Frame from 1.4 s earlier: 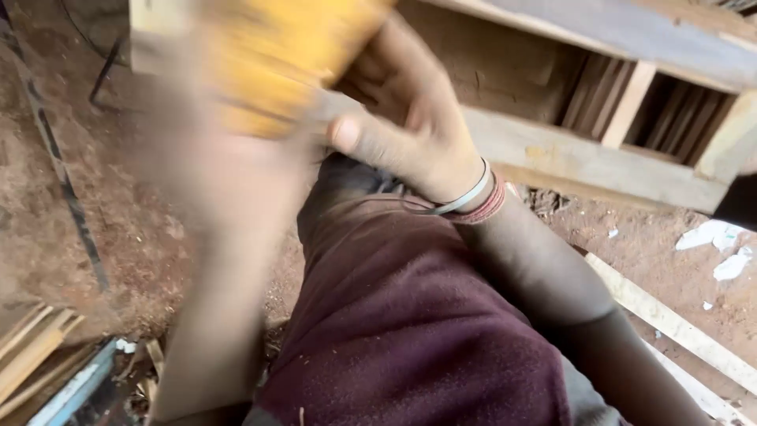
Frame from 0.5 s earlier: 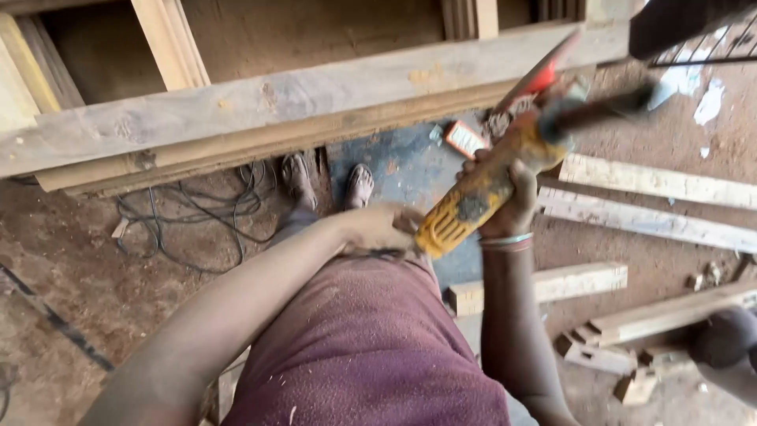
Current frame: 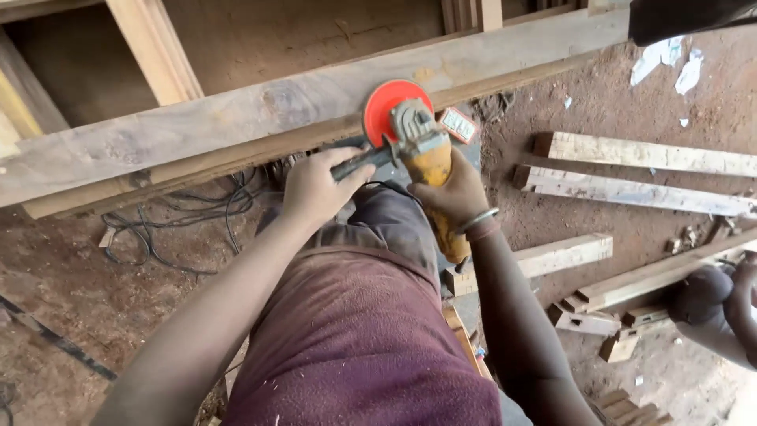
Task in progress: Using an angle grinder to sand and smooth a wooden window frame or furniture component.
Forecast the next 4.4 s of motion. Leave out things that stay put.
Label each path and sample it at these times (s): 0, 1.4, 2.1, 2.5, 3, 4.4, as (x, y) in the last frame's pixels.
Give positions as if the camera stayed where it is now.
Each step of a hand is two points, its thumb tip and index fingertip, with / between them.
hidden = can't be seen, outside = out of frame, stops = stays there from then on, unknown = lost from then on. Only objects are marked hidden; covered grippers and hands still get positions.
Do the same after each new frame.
yellow angle grinder with red disc: (423, 160) (364, 149) (671, 108) (523, 67) (239, 161) outside
left hand: (375, 175)/(362, 156) (335, 175)/(315, 167) (672, 82)/(641, 70) (510, 91)/(489, 77) (227, 192)/(217, 207) outside
right hand: (414, 190)/(434, 151) (377, 164)/(391, 139) (681, 95)/(649, 101) (537, 71)/(523, 65) (232, 167)/(248, 148) outside

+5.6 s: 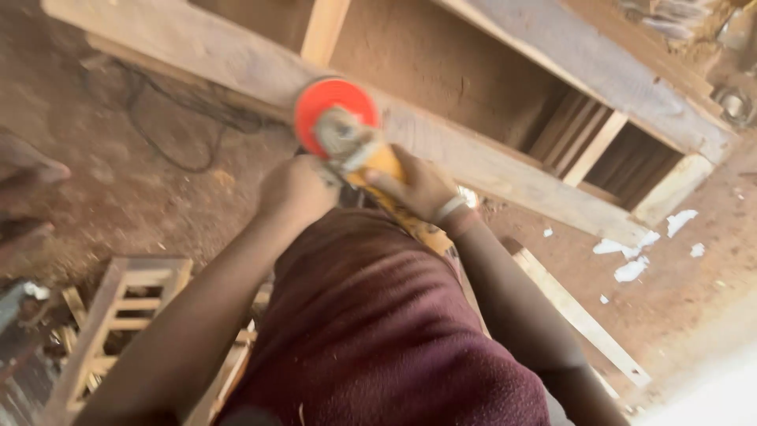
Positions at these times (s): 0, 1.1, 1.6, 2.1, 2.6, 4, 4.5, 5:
yellow angle grinder with red disc: (364, 160) (449, 323) (453, 304) (498, 272) (558, 149) (519, 205) (562, 115) (570, 121)
wooden window frame: (438, 83) (488, 79) (449, 60) stops
left hand: (338, 164)/(325, 163) (574, 125)/(581, 88) outside (522, 219)/(532, 200) (517, 241)/(541, 242) (547, 200)/(538, 186) (557, 126)/(556, 102) (392, 61)/(379, 52)
right hand: (373, 171)/(389, 143) (531, 353)/(531, 350) (566, 349)/(564, 347) (606, 312)/(608, 308) (642, 172)/(598, 153) (561, 229)/(557, 220) (620, 154)/(642, 146) (691, 82)/outside

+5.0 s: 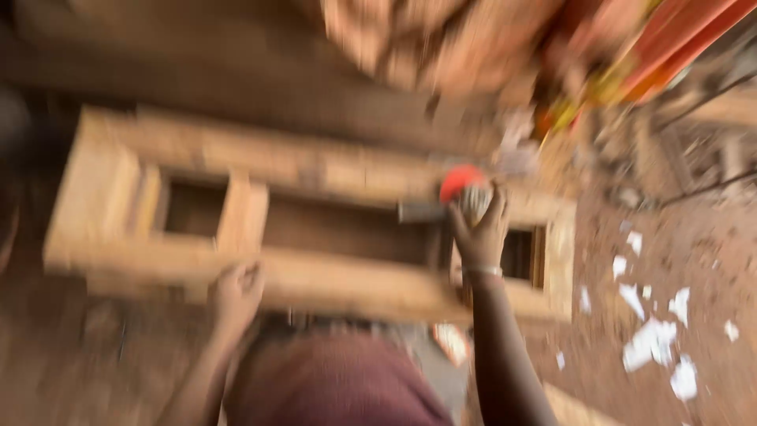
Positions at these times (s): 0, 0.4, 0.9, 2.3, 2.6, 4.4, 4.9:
yellow angle grinder with red disc: (470, 219) (215, 264) stops
orange basin of sawdust: hidden outside outside (337, 199) (310, 200) (202, 172) (202, 172)
left hand: (265, 266)/(259, 262) (256, 222)/(226, 190) (255, 222)/(225, 188) (275, 243)/(281, 236) (240, 244)/(241, 226) (86, 204)/(63, 214) (86, 201)/(65, 211)
right hand: (453, 201)/(500, 174) outside outside (329, 247)/(337, 228) (370, 183)/(374, 172) unknown

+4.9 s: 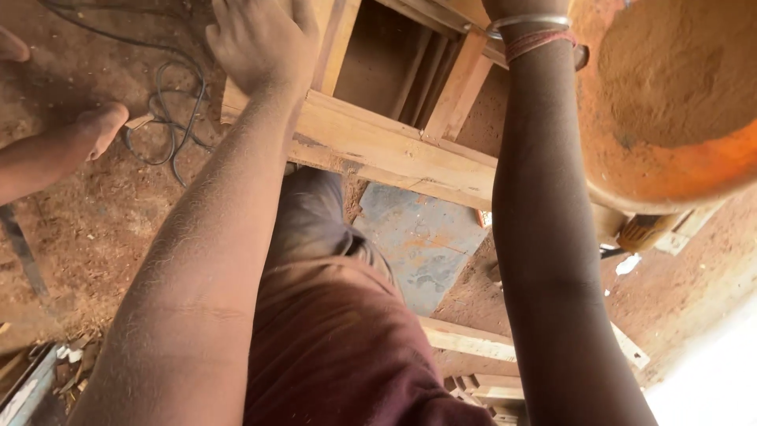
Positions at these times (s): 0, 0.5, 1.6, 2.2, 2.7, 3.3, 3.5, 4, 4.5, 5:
left hand: outside outside (309, 5)/outside outside outside outside outside outside outside outside

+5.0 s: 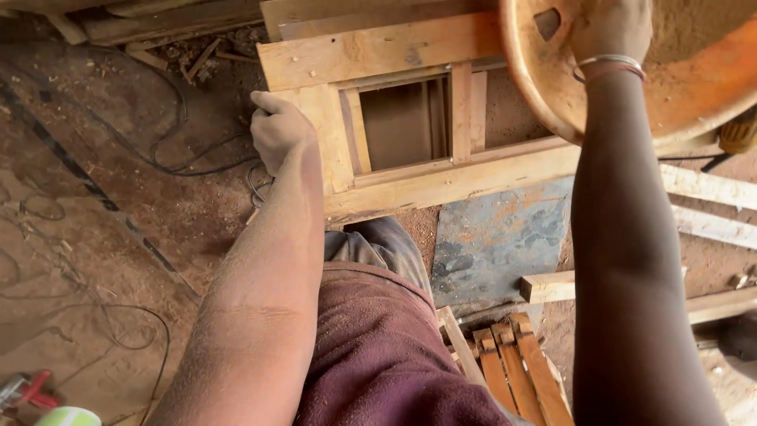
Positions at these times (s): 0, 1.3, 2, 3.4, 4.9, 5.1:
left hand: (253, 91)/(277, 108) (257, 95)/(284, 108) (255, 93)/(286, 106) (254, 86)/(284, 97) (257, 88)/(287, 102) (262, 88)/(293, 103)
right hand: (595, 17)/outside (555, 17)/(538, 12) (420, 22)/(407, 29) (365, 28)/(350, 23) (320, 100)/(351, 17) (322, 116)/(340, 29)

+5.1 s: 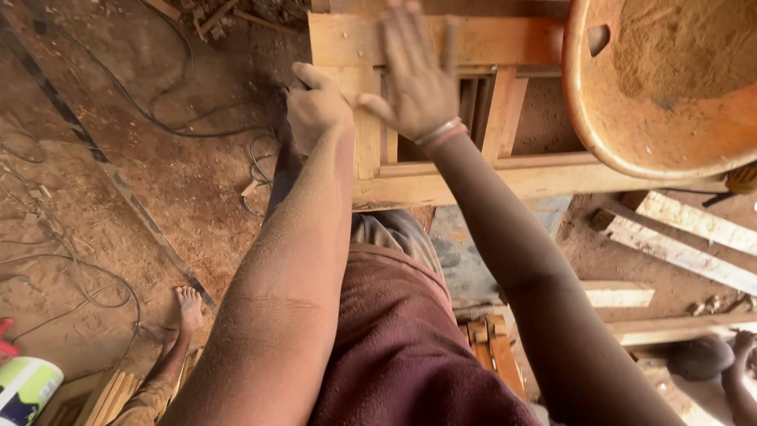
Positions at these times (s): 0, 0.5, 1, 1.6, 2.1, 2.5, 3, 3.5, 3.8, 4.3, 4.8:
small glue bottle: hidden hidden hidden hidden hidden hidden hidden hidden (548, 123) (516, 103) (511, 99)
left hand: (298, 59)/(321, 82) (295, 58)/(314, 82) (292, 59)/(311, 82) (299, 55)/(318, 80) (294, 64)/(311, 88) (297, 93)/(316, 113) (282, 80)/(292, 101) (303, 74)/(321, 95) (302, 76)/(325, 96) (299, 76)/(318, 95) (303, 78)/(317, 95)
right hand: (355, 102)/(391, 18) (371, 79)/(421, 8) (354, 92)/(388, 16) (408, 86)/(458, 23) (534, 33)/outside unknown

